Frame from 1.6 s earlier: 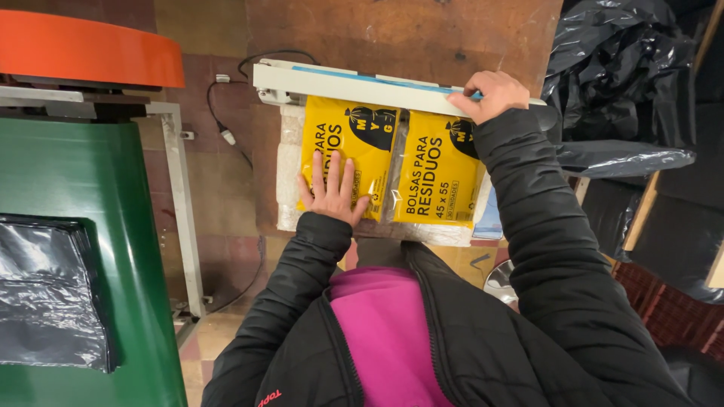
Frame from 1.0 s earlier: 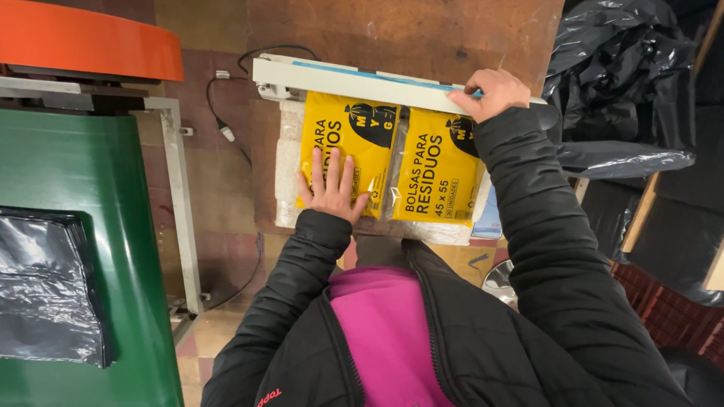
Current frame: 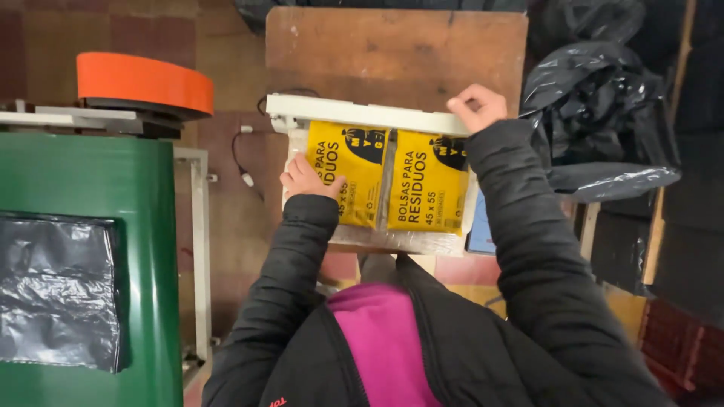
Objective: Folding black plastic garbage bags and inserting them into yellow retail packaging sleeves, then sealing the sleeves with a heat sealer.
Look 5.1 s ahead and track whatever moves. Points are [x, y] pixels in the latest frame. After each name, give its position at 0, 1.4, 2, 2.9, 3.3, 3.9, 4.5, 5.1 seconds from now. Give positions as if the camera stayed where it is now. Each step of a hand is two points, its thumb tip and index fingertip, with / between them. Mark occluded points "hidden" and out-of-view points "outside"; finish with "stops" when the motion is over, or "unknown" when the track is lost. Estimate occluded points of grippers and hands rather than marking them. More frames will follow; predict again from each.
white heat sealer arm: [396, 118] [376, 52] stops
filled yellow garbage bag pack: [345, 174] outside outside outside hidden hidden hidden hidden
filled yellow garbage bag pack: [429, 183] outside outside outside hidden hidden hidden hidden
black garbage bag stack: [57, 292] [57, 292] [57, 292] [57, 292] [57, 292] outside outside outside
left hand: [342, 180]/[298, 152] outside outside outside outside outside outside outside
right hand: [453, 101]/[457, 104] outside outside outside outside outside outside outside

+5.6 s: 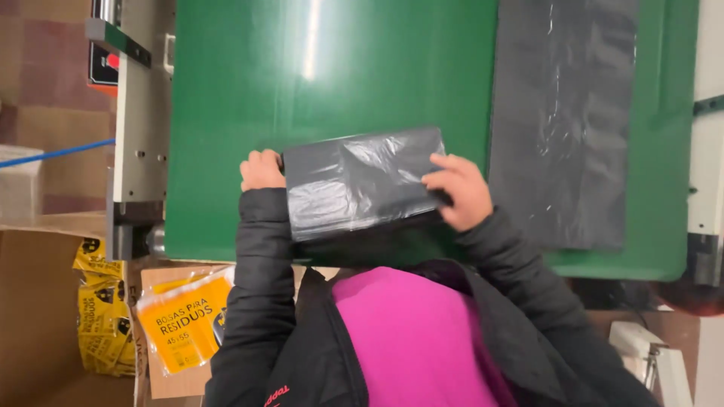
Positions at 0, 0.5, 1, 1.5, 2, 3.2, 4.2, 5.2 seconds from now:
black garbage bag stack: [364, 184] [365, 188] [367, 186] [403, 191] [366, 189] stops
black garbage bag stack: [562, 119] [562, 119] [562, 119] [562, 119] [615, 145] [587, 95] [619, 125] [635, 140]
left hand: [280, 163]/[277, 163] [371, 185]/[363, 149] [322, 250]/[315, 246] [361, 171]/[353, 179] [521, 254]/[520, 230] [517, 105]/[505, 105] [485, 92]/[480, 86] [508, 196]/[502, 192]
right hand: [439, 197]/[428, 184] [346, 178]/[353, 140] [358, 249]/[351, 209] [435, 216]/[423, 209] [588, 225]/[612, 230] [617, 55]/[645, 51] [659, 163]/[664, 139] [534, 199]/[546, 167]

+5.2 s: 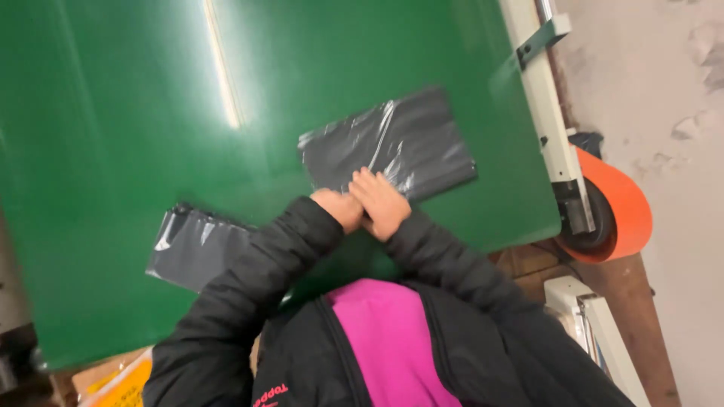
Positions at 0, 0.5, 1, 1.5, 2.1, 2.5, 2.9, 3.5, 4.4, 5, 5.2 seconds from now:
black garbage bag stack: [388, 147] [404, 191] [351, 217] [359, 202] [362, 218] [360, 248] [389, 260] [391, 257] [346, 240] hidden hidden
yellow packaging sleeve: hidden hidden outside outside outside outside [250, 181] [305, 152] [307, 146] [317, 199] [304, 215]
left hand: [354, 214]/[349, 211] [359, 156]/[361, 155] [317, 267]/[298, 242] [176, 391]/[165, 397] [166, 391]/[164, 393] [95, 393]/[94, 389] [319, 201]/[315, 199] [345, 195]/[341, 192] [293, 215]/[283, 209] [224, 253]/[212, 241] [147, 253]/[130, 245]
right hand: [361, 216]/[352, 186] [438, 200]/[414, 196] [401, 175]/[402, 170] [369, 194]/[387, 180] [380, 200]/[384, 195] [381, 228]/[376, 219] [423, 243]/[414, 218] [421, 251]/[418, 224] [366, 180]/[373, 167] [395, 188]/[402, 177] [351, 217]/[358, 196]

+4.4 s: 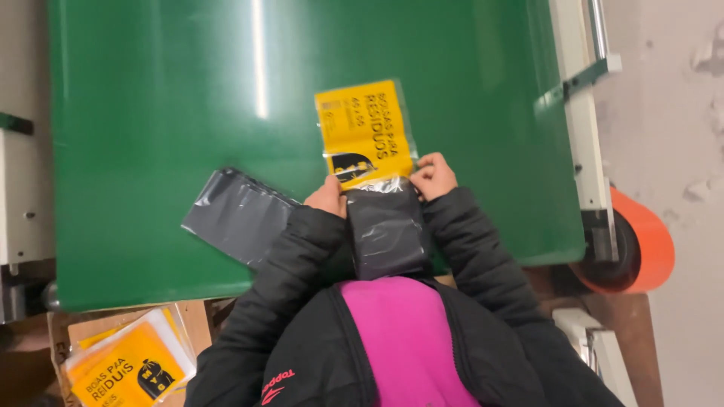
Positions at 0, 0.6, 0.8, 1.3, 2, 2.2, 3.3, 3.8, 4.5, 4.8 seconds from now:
black garbage bag stack: [240, 217] [240, 217] [248, 220] [282, 219] [314, 207] [310, 212] [305, 246] hidden hidden hidden
yellow packaging sleeve: [364, 133] [377, 178] [359, 192] stops
yellow packaging sleeve: [127, 364] [127, 364] [127, 364] [128, 381] [128, 362] [124, 368] [218, 177] [250, 163] [279, 113] [382, 166]
left hand: [343, 194]/[334, 187] [294, 207]/[286, 194] [201, 204]/[186, 194] [149, 338]/[144, 345] [112, 369]/[118, 369] [99, 382]/[103, 382] [268, 223]/[261, 209] [256, 220]/[247, 214] [231, 185]/[247, 178] [360, 221]/[356, 218]
right hand: [412, 176]/[420, 165] [454, 179]/[463, 170] [405, 201]/[415, 183] [272, 216]/[281, 204] [318, 204]/[323, 202] [315, 209]/[316, 202] [315, 239]/[308, 219] unknown

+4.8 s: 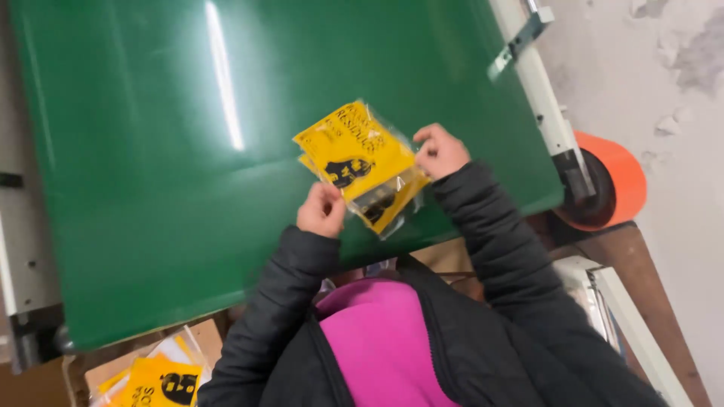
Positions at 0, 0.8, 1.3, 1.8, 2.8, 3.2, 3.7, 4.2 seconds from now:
yellow packaging sleeve: [388, 207] hidden hidden [467, 400] outside outside outside outside
yellow packaging sleeve: [355, 153] [368, 173] [366, 172] [446, 338] [512, 392] [536, 369] [550, 350] [577, 357]
left hand: [341, 201]/[336, 199] [404, 196]/[386, 154] [378, 197]/[362, 157] [448, 335]/[495, 311] [564, 363]/[559, 355] [591, 336]/[587, 329] [606, 313]/[601, 305] [608, 406]/[632, 383]
right hand: [416, 156]/[416, 142] [426, 187]/[434, 184] [421, 163]/[430, 152] [481, 343]/[495, 305] outside outside outside outside

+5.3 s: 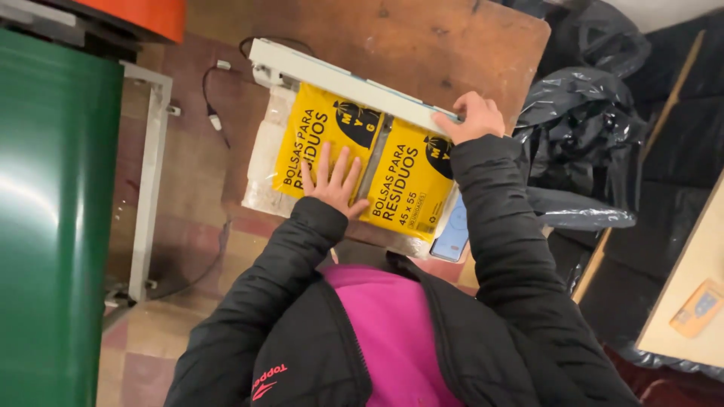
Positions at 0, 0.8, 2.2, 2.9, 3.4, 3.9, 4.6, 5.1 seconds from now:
white heat sealer arm: [376, 95] [356, 94] [371, 99] [369, 100] [369, 101] [362, 98] [371, 100] [406, 88]
left hand: [367, 202]/[356, 157] [356, 235]/[343, 196] [352, 233]/[349, 204] [352, 235]/[349, 205] [351, 235]/[348, 204] [354, 234]/[344, 205] [321, 149]/[281, 129] [318, 145]/[298, 129]
right hand: [437, 117]/[459, 109] [432, 121]/[452, 113] [435, 121]/[454, 115] [434, 122]/[452, 116] [434, 122]/[451, 115] [433, 123]/[451, 118] [439, 120]/[458, 118] [446, 179]/[456, 177]

